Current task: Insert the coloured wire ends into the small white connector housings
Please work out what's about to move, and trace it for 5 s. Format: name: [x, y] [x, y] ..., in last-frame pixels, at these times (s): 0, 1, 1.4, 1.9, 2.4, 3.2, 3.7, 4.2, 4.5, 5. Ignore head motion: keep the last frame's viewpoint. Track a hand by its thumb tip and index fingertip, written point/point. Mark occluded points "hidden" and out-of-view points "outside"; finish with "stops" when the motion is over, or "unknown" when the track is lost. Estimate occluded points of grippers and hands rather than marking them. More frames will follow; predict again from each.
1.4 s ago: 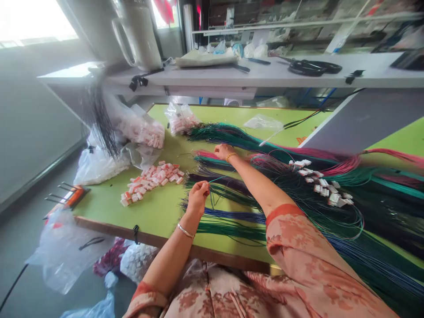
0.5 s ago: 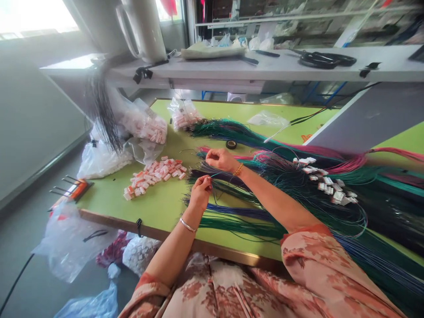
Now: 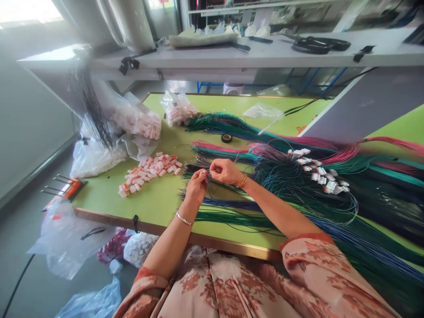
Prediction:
small white connector housing: [205, 174] [205, 176] [205, 175] [316, 135] [305, 157] hidden hidden hidden hidden hidden
small white connector housing: hidden hidden hidden hidden hidden hidden [122, 191] [137, 193] [162, 196] [181, 200]
left hand: [206, 171]/[203, 171] [206, 173]/[203, 173] [207, 172]/[204, 173] [197, 170]/[202, 170] [187, 170]/[188, 167] [137, 195]/[133, 186] [125, 196]/[125, 186] [141, 196]/[140, 189] [161, 195]/[162, 194] [181, 201]/[180, 195]
right hand: [212, 174]/[212, 174] [210, 176]/[209, 177] [208, 181]/[208, 172] [306, 144]/[314, 139] [298, 160]/[306, 150] [188, 204]/[190, 204] [188, 203]/[189, 202] [186, 202]/[188, 203] [187, 204]/[189, 205] [190, 207]/[192, 211]

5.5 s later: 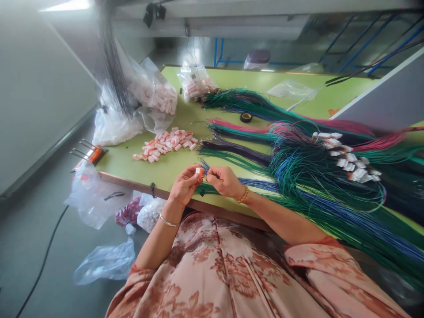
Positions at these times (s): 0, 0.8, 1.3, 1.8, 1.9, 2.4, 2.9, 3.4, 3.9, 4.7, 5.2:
thin blue wire: hidden hidden hidden [212, 170] [214, 168] [197, 166] [205, 175] [205, 175] [205, 176] hidden hidden
left hand: [201, 174]/[199, 167] [203, 174]/[199, 170] [198, 178]/[193, 174] [199, 177]/[195, 173] [199, 177]/[196, 173] [199, 176]/[196, 171] [202, 174]/[199, 169] [204, 176]/[199, 171] [206, 177]/[201, 173] [209, 175]/[205, 172] [209, 174]/[205, 171]
right hand: [207, 177]/[211, 183] [206, 180]/[207, 184] [210, 170]/[211, 174] [214, 170]/[215, 171] [215, 168]/[215, 169] [199, 165]/[200, 168] [207, 176]/[209, 180] [206, 178]/[209, 181] [208, 181]/[209, 183] [223, 154]/[221, 156] [224, 153]/[222, 154]

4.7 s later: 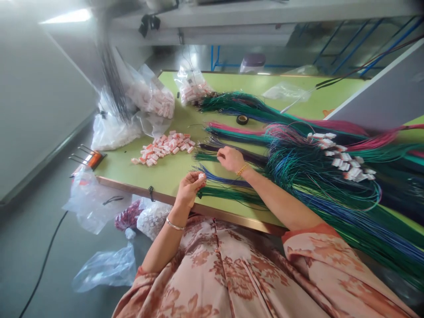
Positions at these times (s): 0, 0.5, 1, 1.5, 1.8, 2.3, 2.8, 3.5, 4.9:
small white connector housing: [201, 177] [201, 176] [201, 175] [201, 171] [202, 172] [202, 172] [204, 173] [205, 171] [205, 167]
thin green wire: [217, 157] [219, 155] [196, 156] [207, 172] [208, 174] [208, 176] [208, 176] hidden hidden
left hand: [206, 177]/[202, 174] [205, 176]/[202, 173] [204, 176]/[201, 173] [203, 172]/[200, 168] [204, 173]/[201, 168] [205, 175]/[202, 170] [207, 175]/[203, 171] [209, 172]/[205, 169] [208, 168]/[205, 166]
right hand: [220, 156]/[219, 158] [220, 155]/[219, 156] [197, 158]/[198, 160] [208, 173]/[210, 178] [210, 176]/[214, 182] [210, 178]/[216, 183] [209, 178]/[212, 184] [217, 156]/[216, 160] [212, 168]/[214, 167]

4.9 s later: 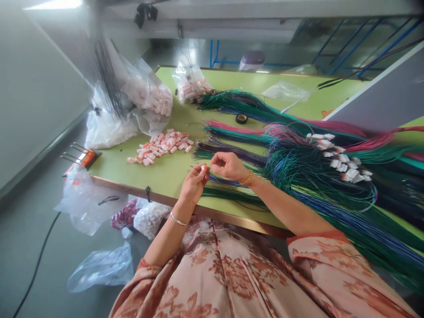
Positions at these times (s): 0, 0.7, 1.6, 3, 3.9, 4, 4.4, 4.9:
small white connector housing: [204, 168] [205, 168] [207, 170] [210, 169] [211, 162] [212, 161] stops
thin teal wire: hidden hidden hidden [213, 137] [216, 151] [216, 155] [220, 161] [219, 162]
left hand: [207, 169]/[204, 166] [207, 170]/[204, 167] [213, 170]/[207, 168] [214, 169]/[210, 167] [215, 163]/[211, 161] stops
right hand: [211, 168]/[212, 168] [214, 173]/[214, 174] [213, 174]/[213, 177] [217, 140]/[219, 139] [218, 153]/[218, 154] [218, 157]/[218, 158] [221, 163]/[221, 164] [220, 166]/[222, 167]

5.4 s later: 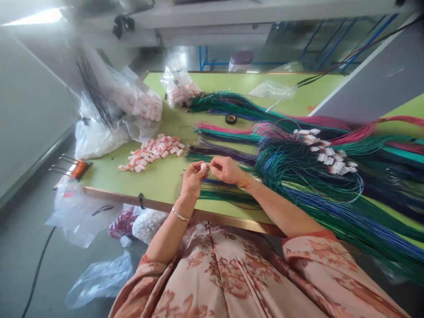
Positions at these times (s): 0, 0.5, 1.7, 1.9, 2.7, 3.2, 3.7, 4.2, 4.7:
small white connector housing: [204, 166] [202, 166] [202, 165] [203, 161] [207, 161] [208, 160] [208, 160] [211, 158] [211, 154]
thin dark green wire: hidden hidden [199, 140] [208, 151] [213, 158] [212, 159] [212, 157] [215, 156] [215, 152]
left hand: [209, 166]/[204, 164] [208, 165]/[203, 164] [207, 165]/[203, 162] [208, 162]/[204, 160] [211, 161]/[207, 159] [213, 161]/[208, 159] [213, 159]/[208, 158] [216, 157]/[210, 155] [216, 153]/[210, 151]
right hand: [210, 170]/[212, 171] [212, 154]/[211, 157] [202, 145]/[202, 145] [210, 155]/[210, 155] [217, 162]/[216, 163] [215, 163]/[214, 164] [214, 161]/[214, 163] [215, 158]/[215, 161] [218, 151]/[217, 154]

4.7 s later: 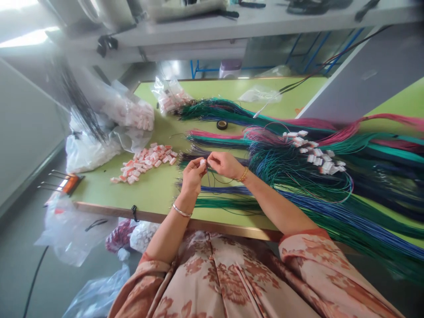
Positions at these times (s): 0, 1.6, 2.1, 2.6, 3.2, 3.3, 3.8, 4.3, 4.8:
thin pink wire: hidden [208, 130] [194, 131] [202, 155] [207, 160] [207, 161] [208, 162] hidden hidden
right hand: [210, 159]/[209, 162] [209, 133]/[208, 133] [197, 131]/[196, 132] [203, 157]/[204, 157] [207, 162]/[209, 163] [207, 164]/[209, 165] [208, 165]/[209, 167] [224, 131]/[221, 132] [221, 131]/[219, 132]

